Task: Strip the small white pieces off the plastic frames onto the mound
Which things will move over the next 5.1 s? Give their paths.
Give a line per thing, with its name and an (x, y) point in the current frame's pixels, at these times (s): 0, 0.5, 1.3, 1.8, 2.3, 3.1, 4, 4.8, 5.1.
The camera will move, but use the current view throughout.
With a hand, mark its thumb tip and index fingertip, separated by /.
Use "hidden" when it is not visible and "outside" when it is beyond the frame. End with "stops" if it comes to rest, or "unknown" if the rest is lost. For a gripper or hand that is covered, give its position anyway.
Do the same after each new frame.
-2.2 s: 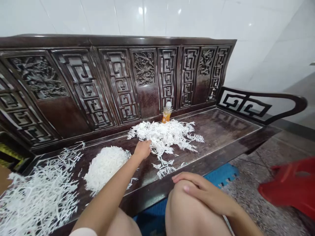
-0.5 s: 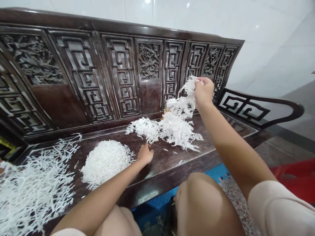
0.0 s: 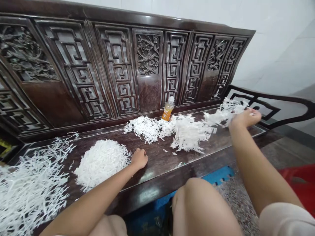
large tangle of white plastic sprigs: (189, 129) (196, 135) stops
clump of white plastic sprigs: (155, 128) (155, 128) (155, 128) (155, 128) (155, 128) (154, 128) (160, 109) (184, 118) (168, 132)
branching white plastic frame bunch: (138, 127) (138, 127) (138, 127) (138, 127) (138, 127) (138, 127) (153, 129) (128, 104) (123, 96)
left hand: (146, 156)/(146, 155) (160, 152)/(164, 146) (176, 155)/(178, 153) (166, 154)/(166, 155) (116, 140)/(115, 141) (124, 146)/(123, 142) (152, 136)/(146, 121) (133, 111)/(131, 109) (128, 104)/(127, 103)

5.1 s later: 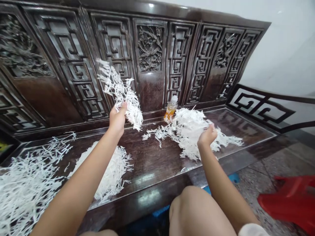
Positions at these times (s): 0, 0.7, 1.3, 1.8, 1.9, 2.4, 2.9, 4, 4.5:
branching white plastic frame bunch: (122, 94) (119, 106) (138, 164) (147, 145) (151, 145) (150, 151) (155, 137) (138, 160) (148, 169)
left hand: (126, 102)/(125, 101) (119, 121)/(117, 116) (115, 150)/(124, 152) (75, 144)/(87, 148) (73, 144)/(85, 148) (52, 153)/(74, 150) (120, 152)/(120, 144) (115, 140)/(119, 137) (130, 139)/(134, 136)
right hand: (213, 124)/(206, 128) (169, 135)/(176, 127) (125, 163)/(122, 156) (156, 136)/(151, 133) (160, 135)/(155, 131) (154, 132)/(154, 132) (155, 118)/(150, 130) (132, 155)/(120, 136) (133, 176)/(123, 140)

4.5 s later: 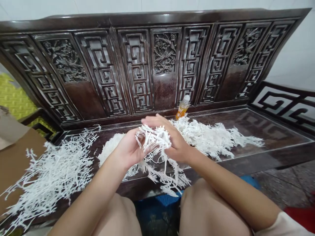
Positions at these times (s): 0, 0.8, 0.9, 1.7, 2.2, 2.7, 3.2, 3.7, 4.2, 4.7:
branching white plastic frame bunch: (160, 156) (151, 150) (150, 155) (146, 155) (151, 150) (149, 151) (147, 155) (150, 154) stops
left hand: (148, 126)/(152, 124) (139, 123)/(142, 130) (138, 123)/(142, 130) (139, 126)/(140, 136) (137, 124)/(139, 133) (136, 126)/(138, 136) (137, 125)/(143, 132) (142, 136)/(146, 138) (142, 138)/(143, 138) (142, 136)/(140, 138)
right hand: (153, 144)/(145, 124) (145, 127)/(142, 130) (145, 128)/(143, 129) (145, 133)/(145, 135) (141, 132)/(145, 139) (148, 135)/(148, 141) (147, 137)/(148, 143) (144, 140)/(149, 145) (149, 137)/(149, 142) (149, 136)/(148, 140)

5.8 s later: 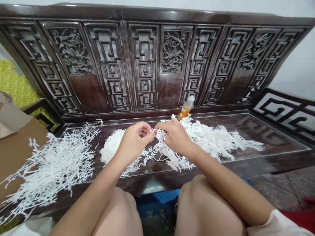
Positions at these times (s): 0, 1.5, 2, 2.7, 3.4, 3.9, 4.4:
branching white plastic frame bunch: (164, 150) (143, 153) (155, 150) (153, 150) (171, 145) (160, 154) (163, 149)
left hand: (154, 133)/(152, 134) (130, 131)/(133, 132) (141, 134)/(142, 136) (141, 134)/(140, 144) (150, 122)/(153, 131) (155, 125)/(156, 128) (153, 127)/(155, 131)
right hand: (161, 131)/(156, 135) (137, 133)/(139, 139) (152, 137)/(157, 144) (149, 137)/(150, 143) (175, 117)/(173, 124) (162, 128)/(159, 133) (160, 129)/(160, 135)

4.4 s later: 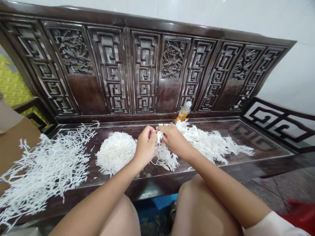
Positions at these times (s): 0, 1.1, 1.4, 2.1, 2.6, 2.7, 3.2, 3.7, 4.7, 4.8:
branching white plastic frame bunch: (164, 153) (157, 162) (157, 157) (166, 153) (178, 145) (174, 148) (167, 157) stops
left hand: (155, 131)/(156, 135) (151, 134)/(152, 139) (154, 136)/(154, 139) (158, 139)/(160, 143) (157, 151)/(155, 160) (153, 144)/(152, 147) (158, 138)/(157, 140) (159, 143)/(162, 148) (158, 143)/(158, 148) (158, 143)/(157, 148)
right hand: (160, 133)/(161, 139) (156, 135)/(155, 135) (155, 135)/(154, 135) (156, 134)/(165, 141) (174, 118)/(183, 128) (168, 122)/(177, 131) (158, 131)/(168, 139) (156, 135)/(163, 145) stops

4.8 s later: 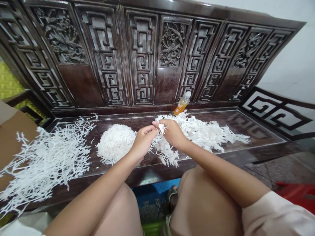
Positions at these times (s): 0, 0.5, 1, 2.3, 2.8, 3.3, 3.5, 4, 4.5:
branching white plastic frame bunch: (164, 146) (173, 135) (164, 140) (164, 142) (165, 141) (164, 145) (164, 144) (164, 144) (168, 138)
left hand: (157, 132)/(156, 137) (149, 136)/(145, 140) (149, 131)/(151, 131) (155, 131)/(155, 135) (147, 131)/(146, 133) (160, 137)/(159, 140) (156, 133)/(155, 138) (159, 134)/(155, 140) (157, 139)/(154, 145)
right hand: (155, 123)/(163, 132) (176, 107)/(179, 117) (158, 118)/(167, 126) (155, 122)/(162, 129) (158, 122)/(166, 129) (152, 126)/(159, 133) (154, 124)/(161, 131) (154, 125)/(160, 133) (172, 115)/(175, 124)

